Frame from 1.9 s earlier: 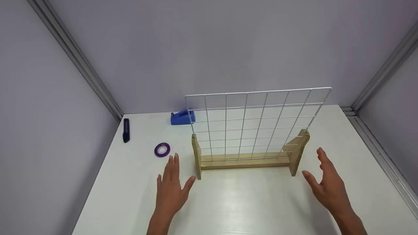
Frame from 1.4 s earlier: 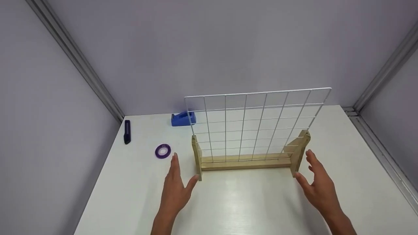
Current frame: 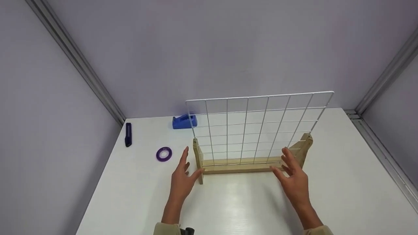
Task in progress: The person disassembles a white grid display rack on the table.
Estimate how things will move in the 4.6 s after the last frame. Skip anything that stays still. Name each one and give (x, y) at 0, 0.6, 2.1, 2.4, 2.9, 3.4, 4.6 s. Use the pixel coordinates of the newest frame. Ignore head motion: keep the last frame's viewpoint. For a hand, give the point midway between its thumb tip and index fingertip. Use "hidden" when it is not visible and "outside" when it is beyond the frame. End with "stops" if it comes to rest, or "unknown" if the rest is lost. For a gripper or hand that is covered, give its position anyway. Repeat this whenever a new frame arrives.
left hand: (196, 156) (197, 152) (198, 151) stops
right hand: (277, 155) (275, 149) (267, 138) (267, 136) (265, 133) stops

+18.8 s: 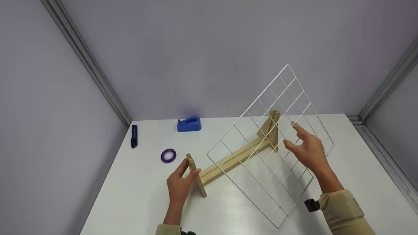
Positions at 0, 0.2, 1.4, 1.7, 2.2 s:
white wire grid panel: (273, 148) (274, 148) (279, 161) (279, 164) (275, 167)
wooden rack stand: (237, 159) (236, 157) (231, 155) (229, 154) (226, 154)
right hand: (288, 130) (289, 130) (291, 141) (290, 143) (286, 145)

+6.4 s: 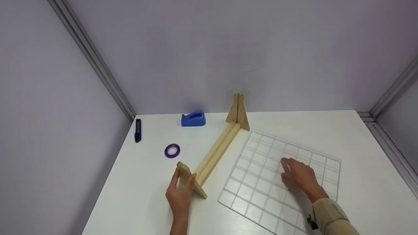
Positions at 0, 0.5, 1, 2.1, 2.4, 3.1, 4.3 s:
left hand: (187, 169) (187, 169) (187, 169) (192, 172) (191, 174) (192, 178) (195, 184)
right hand: (283, 165) (282, 168) (284, 165) (295, 189) (293, 190) (294, 186) (294, 178)

